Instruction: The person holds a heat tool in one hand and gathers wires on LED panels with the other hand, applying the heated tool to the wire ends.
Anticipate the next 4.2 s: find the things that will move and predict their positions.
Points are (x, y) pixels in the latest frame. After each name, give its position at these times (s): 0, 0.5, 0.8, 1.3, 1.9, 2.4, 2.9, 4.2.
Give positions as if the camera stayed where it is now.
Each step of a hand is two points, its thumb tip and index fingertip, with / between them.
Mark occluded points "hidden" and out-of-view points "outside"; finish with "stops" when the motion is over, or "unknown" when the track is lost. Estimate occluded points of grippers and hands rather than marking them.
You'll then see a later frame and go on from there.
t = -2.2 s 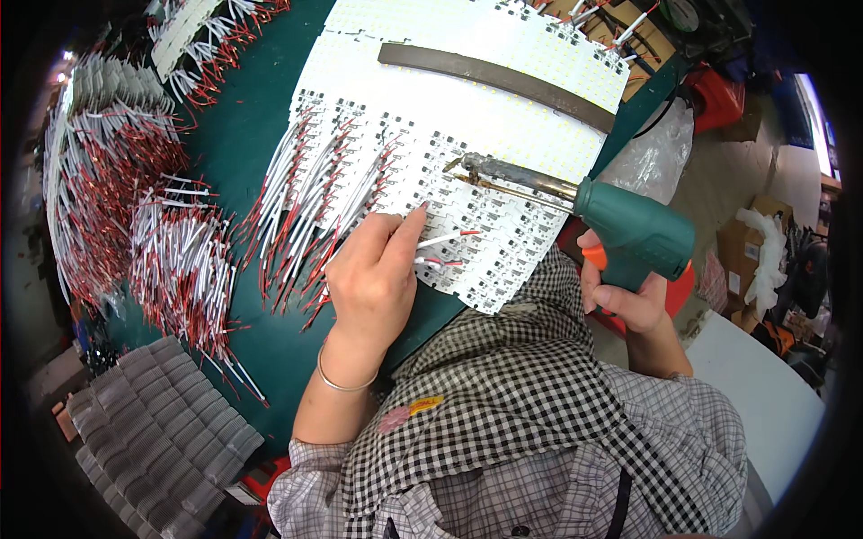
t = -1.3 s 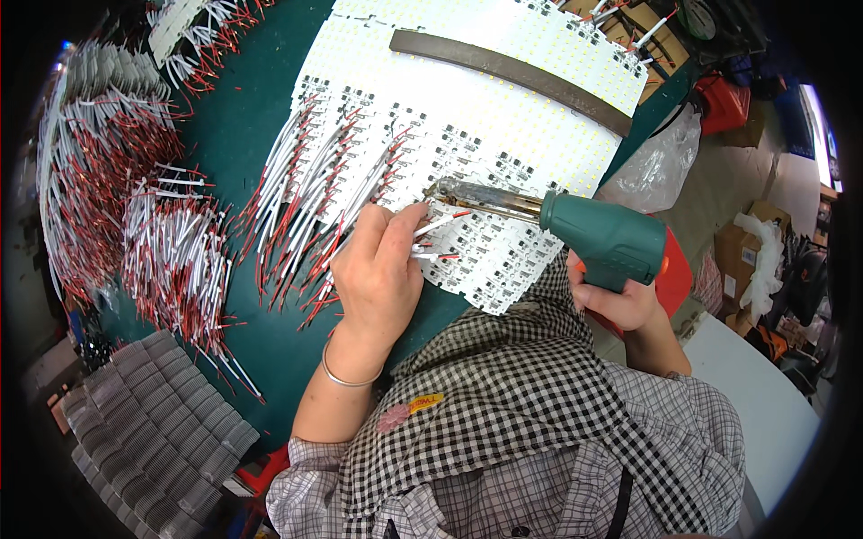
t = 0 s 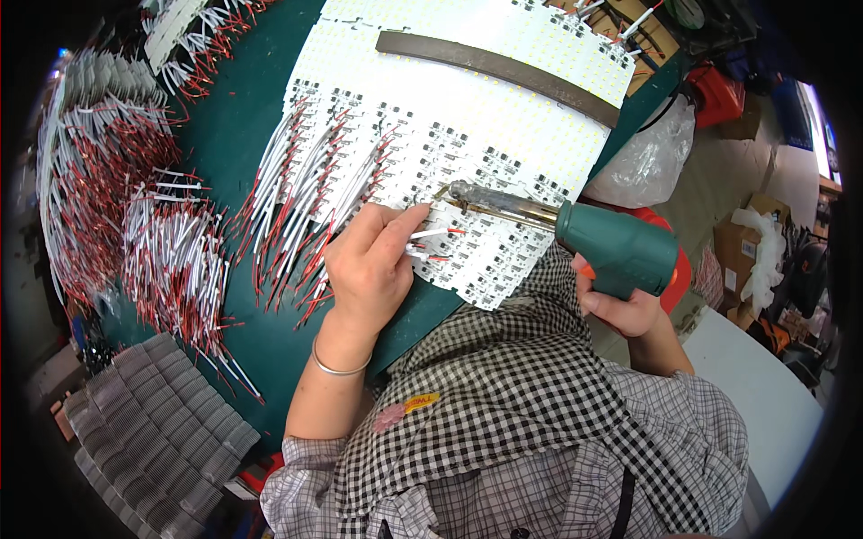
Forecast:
green soldering gun: (596, 236) (583, 248) (630, 217) (630, 210) (618, 210) (596, 216) (585, 223) (610, 228)
small bunch of white and red wires: (419, 241) (423, 241) (426, 238) (387, 227) (408, 229) (407, 236) (406, 236) (414, 240)
left hand: (392, 239)/(420, 208) (387, 245)/(421, 206) (393, 241)/(423, 208) (391, 213)/(388, 193) (379, 222)/(406, 190) (382, 222)/(409, 192) (394, 212)/(410, 192) (408, 214)/(423, 197)
right hand: (584, 300)/(578, 256) (575, 300)/(572, 269) (607, 290)/(598, 227) (608, 285)/(602, 218) (603, 287)/(592, 220) (585, 290)/(573, 236) (573, 288)/(572, 258) (592, 295)/(586, 239)

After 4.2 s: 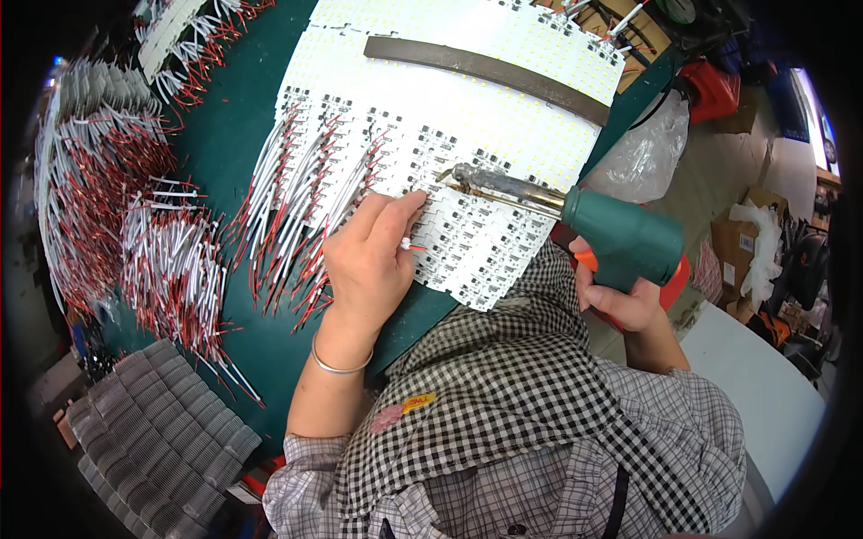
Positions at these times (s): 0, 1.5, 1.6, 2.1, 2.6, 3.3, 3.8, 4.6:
green soldering gun: (603, 226) (613, 205) (617, 203) (606, 209) (589, 212) (570, 216) (604, 207) (581, 239)
small bunch of white and red wires: (407, 243) (382, 228) (340, 229) (405, 193) (406, 198) (407, 198) (409, 192) (420, 201)
left hand: (400, 217)/(415, 199) (373, 220)/(391, 191) (341, 216)/(348, 179) (396, 195)/(402, 176) (390, 197)/(405, 181) (395, 195)/(408, 179) (393, 194)/(405, 179) (407, 203)/(422, 184)
right hand: (586, 293)/(579, 238) (595, 282)/(594, 216) (597, 279)/(597, 213) (589, 282)/(588, 218) (576, 281)/(572, 235) (561, 275)/(558, 240) (590, 269)/(582, 210) (569, 291)/(570, 271)

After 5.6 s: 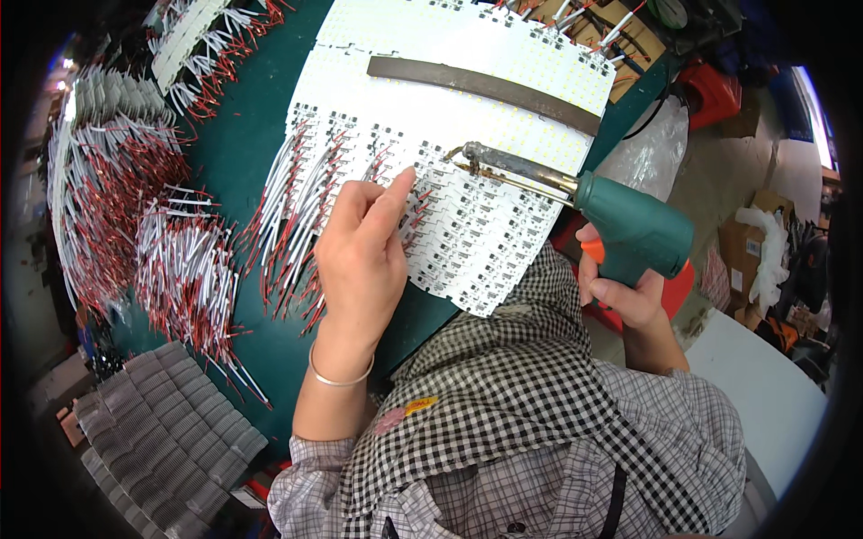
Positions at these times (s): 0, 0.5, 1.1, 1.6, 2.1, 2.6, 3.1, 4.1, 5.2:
green soldering gun: (615, 213) (603, 215) (596, 214) (615, 196) (595, 209) (570, 211) (565, 211) (604, 217) (610, 216)
small bunch of white and red wires: (407, 199) (410, 187) (414, 191) (413, 187) (416, 181) (417, 181) (417, 181) (411, 188) (430, 187)
left hand: (390, 205)/(402, 172) (394, 190)/(402, 182) (395, 198)/(408, 181) (399, 195)/(411, 175) (403, 191)/(409, 180) (400, 191)/(408, 181) (398, 190)/(408, 181) (405, 188)/(410, 178) (421, 195)/(426, 183)
right hand: (596, 286)/(588, 226) (587, 285)/(583, 225) (584, 283)/(576, 223) (598, 272)/(597, 210) (584, 277)/(583, 221) (565, 278)/(572, 249) (561, 276)/(567, 250) (589, 282)/(583, 228) (589, 284)/(584, 237)

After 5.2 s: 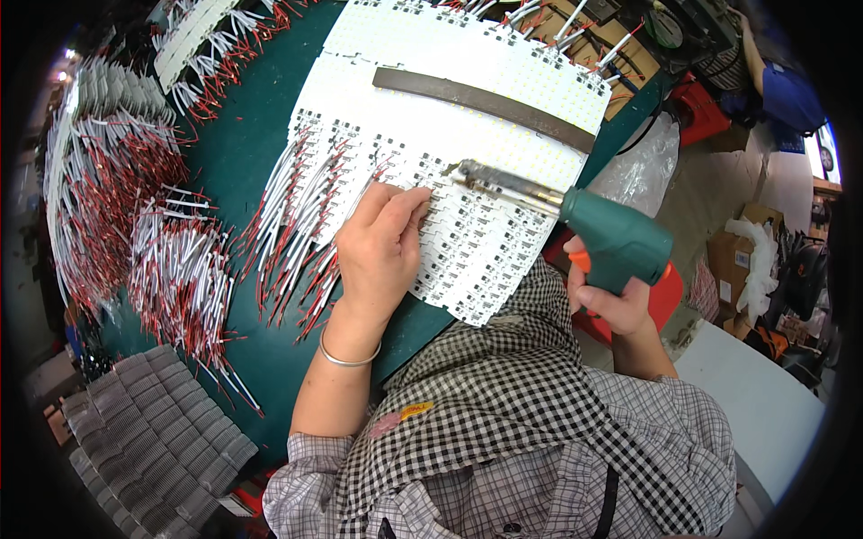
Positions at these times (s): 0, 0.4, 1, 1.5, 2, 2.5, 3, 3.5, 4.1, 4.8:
green soldering gun: (597, 228) (622, 208) (609, 193) (617, 196) (598, 201) (611, 193) (652, 174) (640, 188) (610, 214) (576, 224)
thick bunch of white and red wires: hidden hidden hidden (173, 264) (96, 377) (207, 342) (215, 305) (235, 291) (408, 226) (410, 228)
left hand: (416, 207)/(422, 195) (389, 242)/(402, 212) (210, 297)/(195, 288) (190, 265)/(182, 254) (87, 363)/(92, 344) (191, 322)/(174, 317) (211, 289)/(184, 288) (266, 263)/(249, 260) (394, 227)/(415, 184) (400, 228)/(414, 182)
right hand: (577, 293)/(573, 248) (595, 283)/(587, 220) (585, 269)/(575, 207) (590, 272)/(587, 212) (576, 279)/(573, 217) (589, 270)/(592, 209) (619, 248)/(629, 183) (606, 262)/(611, 194) (591, 281)/(590, 226) (565, 282)/(562, 244)

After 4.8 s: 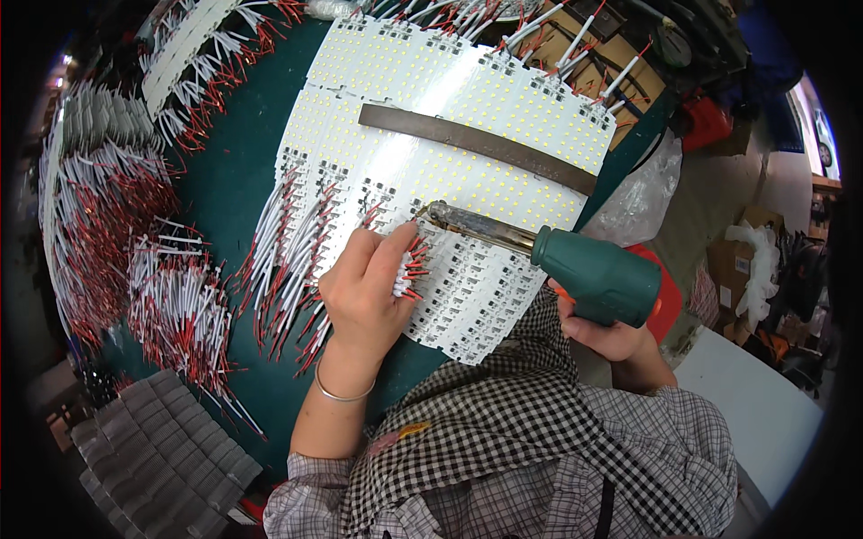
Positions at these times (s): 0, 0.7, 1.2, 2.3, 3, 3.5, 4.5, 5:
green soldering gun: (577, 265) (567, 268) (606, 256) (594, 273) (677, 280) (665, 349) (555, 345) (548, 338)
thick bunch of white and red wires: (406, 272) (405, 272) (402, 267) (429, 274) (387, 357) (396, 380) (404, 376) (404, 376)
left hand: (396, 269)/(409, 226) (387, 270)/(409, 225) (390, 265)/(408, 221) (410, 267)/(422, 227) (382, 339)/(390, 329) (395, 360)/(399, 341) (398, 359)/(405, 336) (395, 359)/(406, 336)
right hand: (563, 323)/(561, 287) (556, 322)/(555, 296) (584, 323)/(580, 268) (570, 331)/(568, 294) (629, 346)/(650, 283) (610, 394)/(629, 333) (554, 393)/(553, 368) (550, 385)/(551, 352)

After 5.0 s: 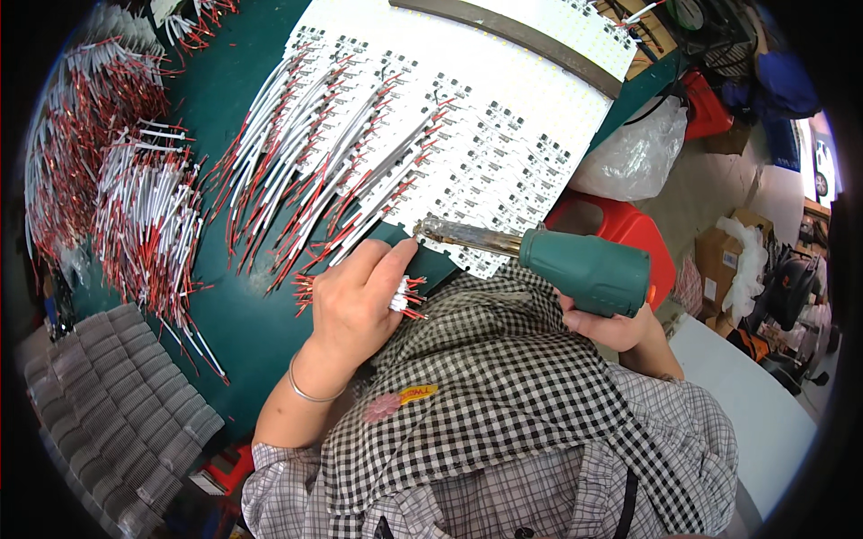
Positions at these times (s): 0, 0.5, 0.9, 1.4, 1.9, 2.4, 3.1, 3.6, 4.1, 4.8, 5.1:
green soldering gun: (565, 263) (575, 258) (577, 259) (567, 260) (597, 246) (595, 268) (629, 242) (624, 237) (606, 248) (591, 251) (583, 254)
thick bunch of white and red wires: (399, 295) (402, 295) (399, 295) (394, 293) (394, 291) (405, 289) (410, 290) (360, 278) (408, 274) stops
left hand: (389, 276)/(407, 243) (395, 277)/(410, 244) (389, 273)/(408, 242) (386, 273)/(409, 244) (381, 272)/(409, 243) (390, 275)/(420, 249) (395, 275)/(420, 249) (390, 256)/(374, 237) (394, 257)/(418, 227) (385, 265)/(419, 228) (388, 264)/(421, 230)
right hand: (564, 321)/(570, 276) (571, 319)/(569, 290) (574, 320)/(566, 283) (568, 318)/(566, 288) (588, 320)/(579, 257) (585, 331)/(576, 288) (605, 317)/(599, 250) (608, 312)/(601, 246) (593, 322)/(586, 262) (582, 316)/(567, 267) (574, 314)/(570, 285)

